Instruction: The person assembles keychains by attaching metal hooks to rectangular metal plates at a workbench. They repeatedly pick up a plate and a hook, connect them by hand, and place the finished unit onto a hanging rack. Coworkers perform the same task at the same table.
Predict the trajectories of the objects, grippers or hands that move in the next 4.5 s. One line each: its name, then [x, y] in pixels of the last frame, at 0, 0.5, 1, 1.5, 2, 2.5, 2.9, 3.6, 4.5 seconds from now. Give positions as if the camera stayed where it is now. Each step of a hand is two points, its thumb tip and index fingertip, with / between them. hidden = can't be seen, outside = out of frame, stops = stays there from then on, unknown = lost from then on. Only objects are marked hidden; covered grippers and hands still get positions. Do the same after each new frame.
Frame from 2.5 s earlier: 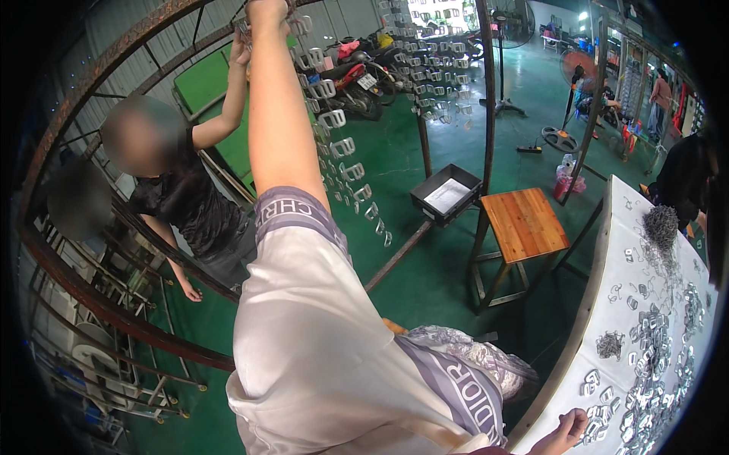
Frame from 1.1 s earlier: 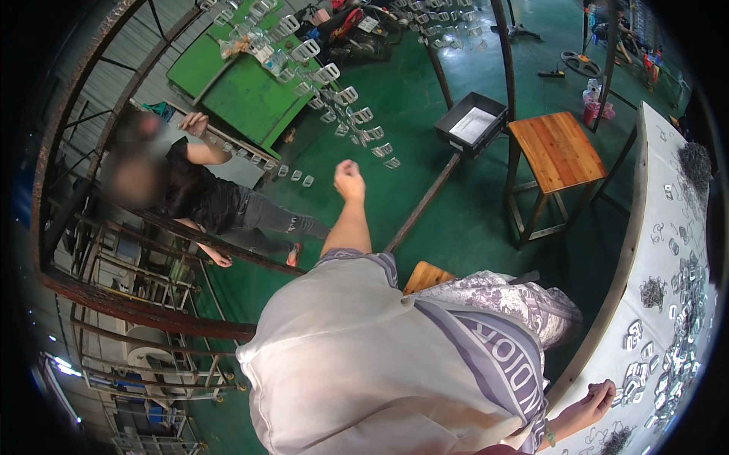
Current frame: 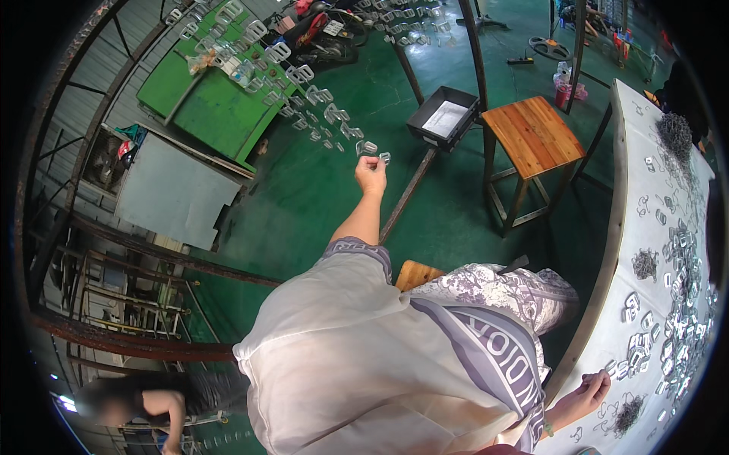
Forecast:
silver metal buckle plate: [384, 158] [398, 169] [530, 229] [574, 350] [571, 359] [561, 374] [561, 381] [576, 386] [573, 383]
silver metal buckle plate: [616, 370] [616, 370] [611, 371] [611, 362] [592, 364] [578, 381] [576, 391] [590, 392] hidden
left hand: [382, 160]/[377, 162] [393, 168]/[389, 170] [525, 226]/[523, 224] [570, 344]/[574, 341] [561, 350]/[575, 350] [616, 372]/[619, 373] [589, 406]/[590, 405] [581, 376]/[584, 375] [572, 371]/[576, 371]
right hand: [601, 376]/[599, 373] [594, 372]/[593, 370] [597, 376]/[603, 381] [598, 373]/[599, 371] [568, 370]/[571, 370] [551, 380]/[557, 379] [549, 389]/[555, 387] [561, 391]/[567, 391] [560, 385]/[574, 385]

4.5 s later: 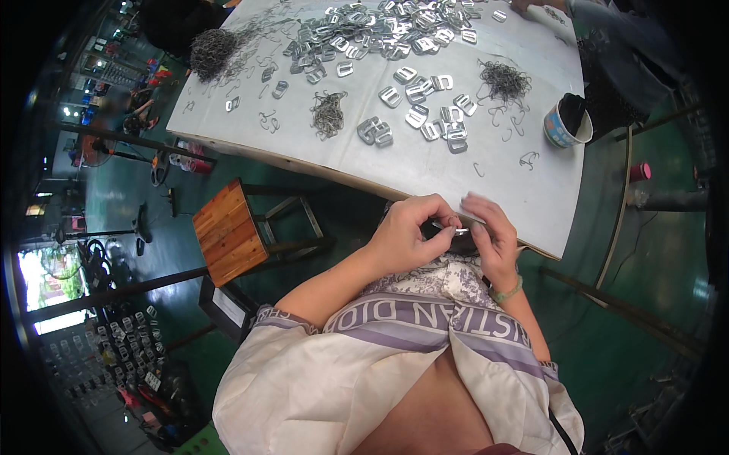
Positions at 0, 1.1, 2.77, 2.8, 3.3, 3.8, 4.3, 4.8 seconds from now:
silver metal buckle plate: [460, 231] [456, 226] [444, 231] [444, 231] [444, 229] [447, 233] [446, 237] [452, 236]
silver metal buckle plate: [457, 144] [458, 197] [462, 224] [463, 224] [463, 224] [466, 228] stops
left hand: [446, 231]/[447, 224] [447, 231]/[446, 222] [502, 93]/[503, 82] [502, 91]/[502, 80] [495, 69]/[491, 61] [509, 128]/[524, 120] [521, 119]/[532, 118] [506, 135]/[505, 135]
right hand: [467, 229]/[466, 207] [473, 197]/[473, 201] [456, 241]/[456, 234] [456, 240]/[456, 234] [455, 240]/[456, 235] [458, 244]/[459, 237] [456, 246]/[459, 239] [463, 245]/[465, 239]

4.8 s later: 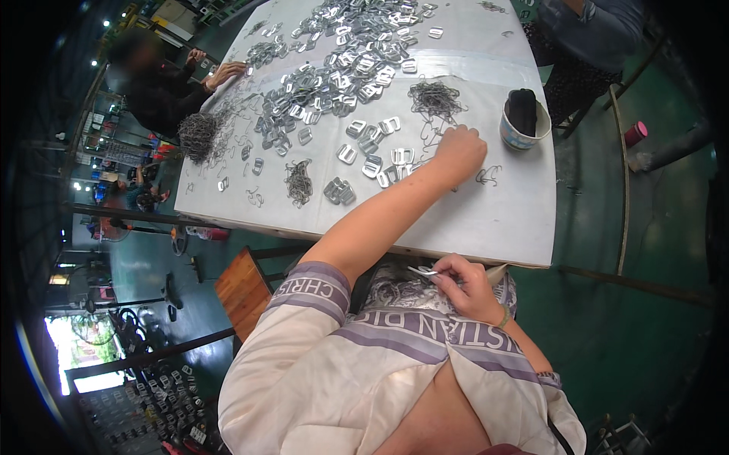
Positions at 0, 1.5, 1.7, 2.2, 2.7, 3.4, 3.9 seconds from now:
silver metal buckle plate: hidden [423, 176] [426, 168] [436, 234] [441, 259] [433, 268] [426, 270]
left hand: [469, 153]/[469, 154] [413, 273]/[419, 268] [414, 278]/[414, 274] [421, 266]/[422, 259] [414, 215]/[418, 206] [437, 145]/[437, 146] [431, 145]/[431, 144]
right hand: [435, 278]/[436, 272] [437, 188]/[435, 173] [430, 175]/[429, 159] [444, 240]/[447, 240] [450, 271]/[455, 266] [444, 283]/[447, 274] [437, 285]/[440, 276]

